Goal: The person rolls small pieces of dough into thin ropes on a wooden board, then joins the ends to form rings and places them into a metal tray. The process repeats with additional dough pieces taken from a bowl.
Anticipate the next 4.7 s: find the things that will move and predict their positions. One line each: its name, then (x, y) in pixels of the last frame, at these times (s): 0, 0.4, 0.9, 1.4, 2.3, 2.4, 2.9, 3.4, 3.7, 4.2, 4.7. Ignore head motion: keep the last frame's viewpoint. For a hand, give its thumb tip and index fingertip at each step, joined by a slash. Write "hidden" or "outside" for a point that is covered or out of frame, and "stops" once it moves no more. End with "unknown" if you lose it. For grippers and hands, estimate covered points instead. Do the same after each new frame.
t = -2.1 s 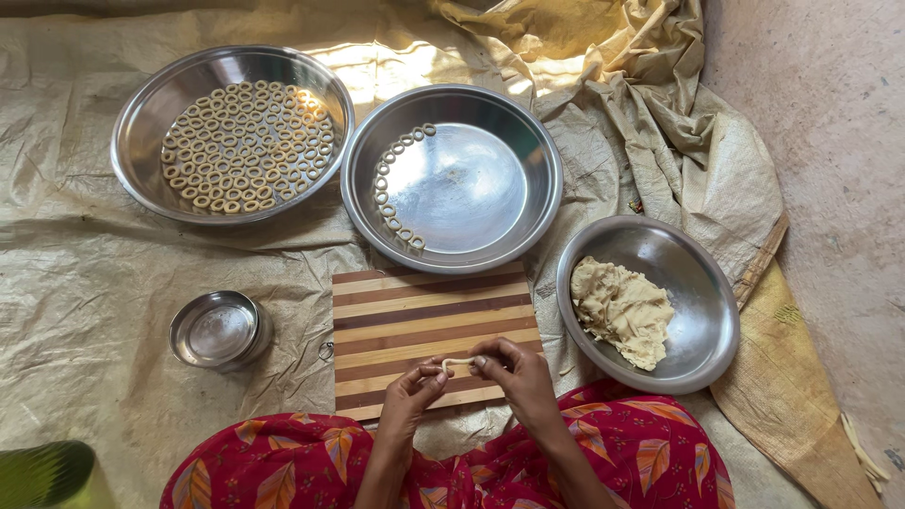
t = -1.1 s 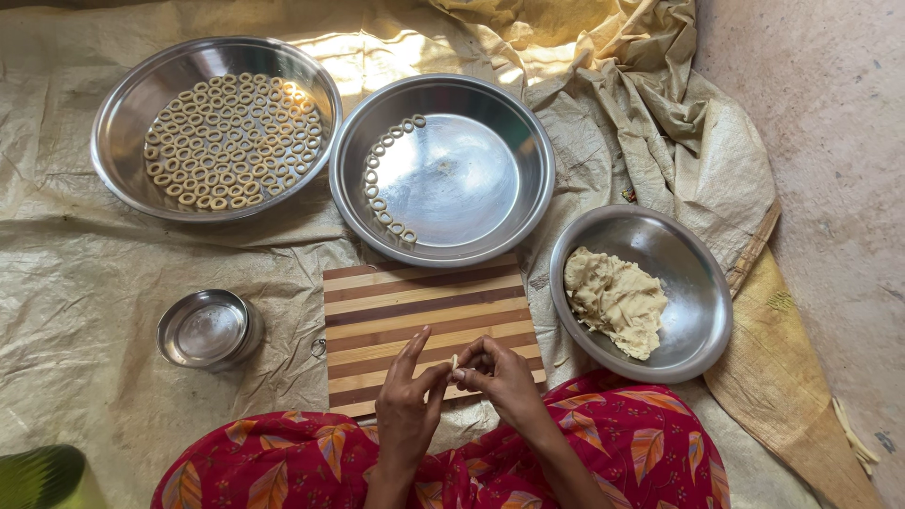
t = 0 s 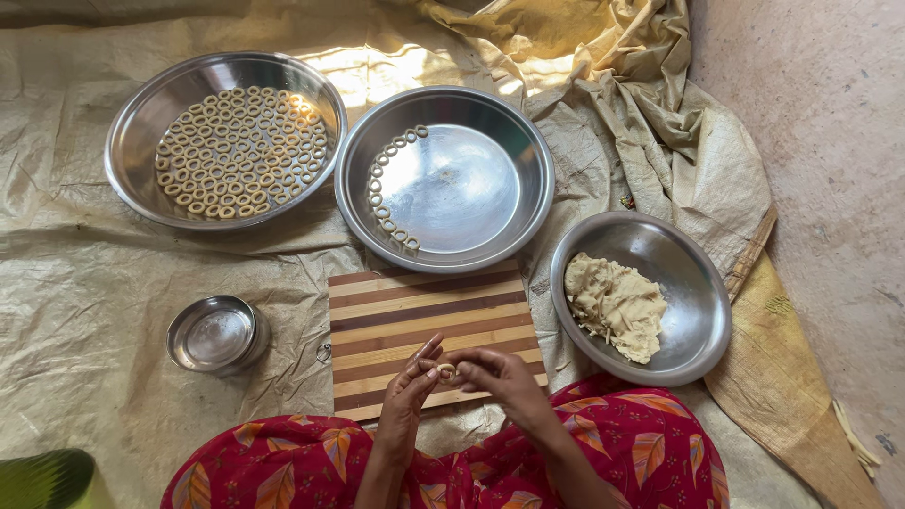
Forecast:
small dough rope shaped into a ring: (447, 370) (448, 368) (447, 374) (445, 370) (446, 374) (447, 373) (448, 373) (448, 338) (435, 242) (424, 245) (422, 245)
left hand: (434, 368)/(443, 374) (435, 367)/(435, 354) (438, 369)/(434, 357) (439, 372)/(433, 359) (434, 373)/(432, 360) (436, 374)/(434, 361) (441, 376)/(436, 362) (408, 352)/(419, 350) (406, 355)/(421, 352) (414, 362)/(424, 354) (414, 362)/(424, 353)
right hand: (464, 367)/(452, 361) (456, 372)/(453, 360) (451, 379)/(447, 366) (451, 377)/(449, 358) (449, 380)/(449, 366) (450, 380)/(448, 364) (450, 383)/(448, 360) (450, 342)/(448, 327) (441, 244)/(436, 236) (431, 242)/(423, 233) (430, 241)/(423, 235)

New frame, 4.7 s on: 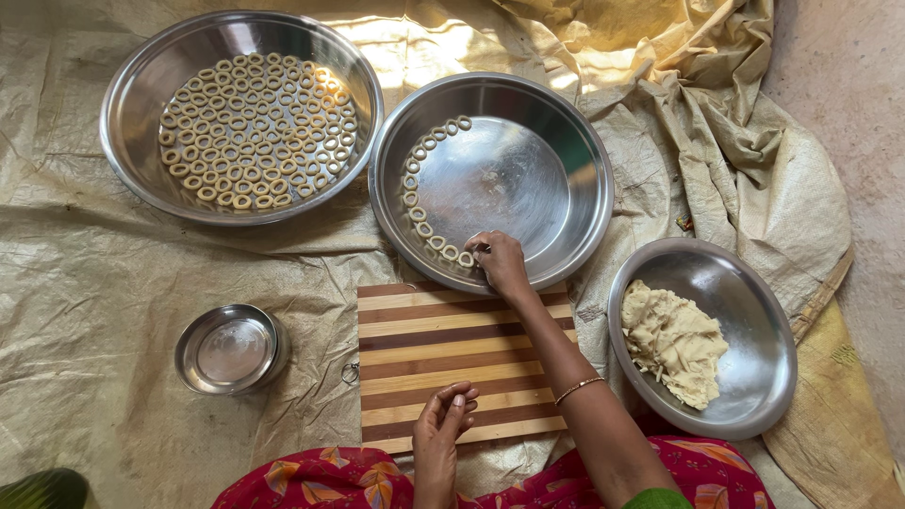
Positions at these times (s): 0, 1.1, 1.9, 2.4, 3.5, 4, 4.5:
small dough rope shaped into a ring: (465, 259) (494, 272) stops
left hand: (458, 398)/(468, 387) (429, 421)/(440, 405) unknown
right hand: (473, 254)/(466, 247) outside outside unknown

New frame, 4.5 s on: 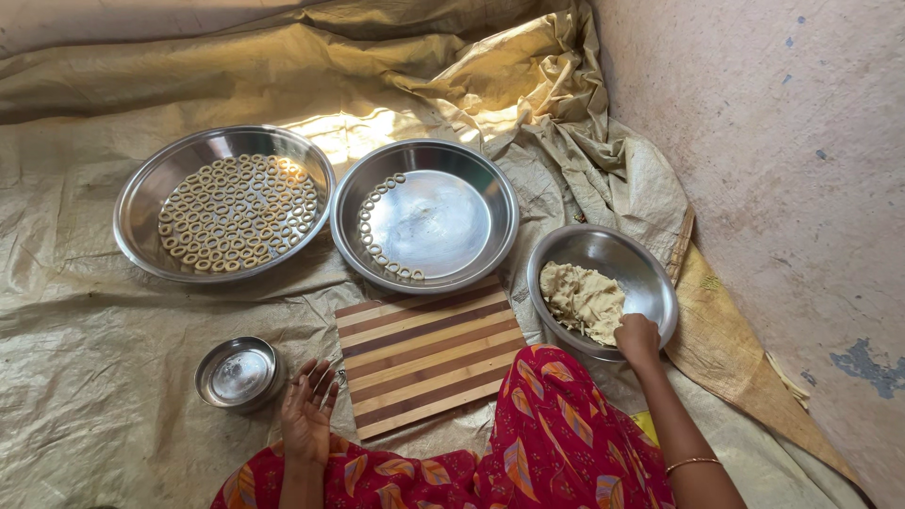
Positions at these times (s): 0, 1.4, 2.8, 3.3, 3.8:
small pinch of dough: hidden (630, 321) hidden hidden (415, 435)
left hand: (303, 378)/(312, 363) (303, 377)/(311, 361) (415, 383)/(436, 345) (395, 413)/(448, 374) (377, 412)/(433, 370)
right hand: (621, 330)/(619, 325) (620, 330)/(626, 321) (443, 391)/(436, 363) (395, 404)/(387, 335) (361, 451)/(361, 387)

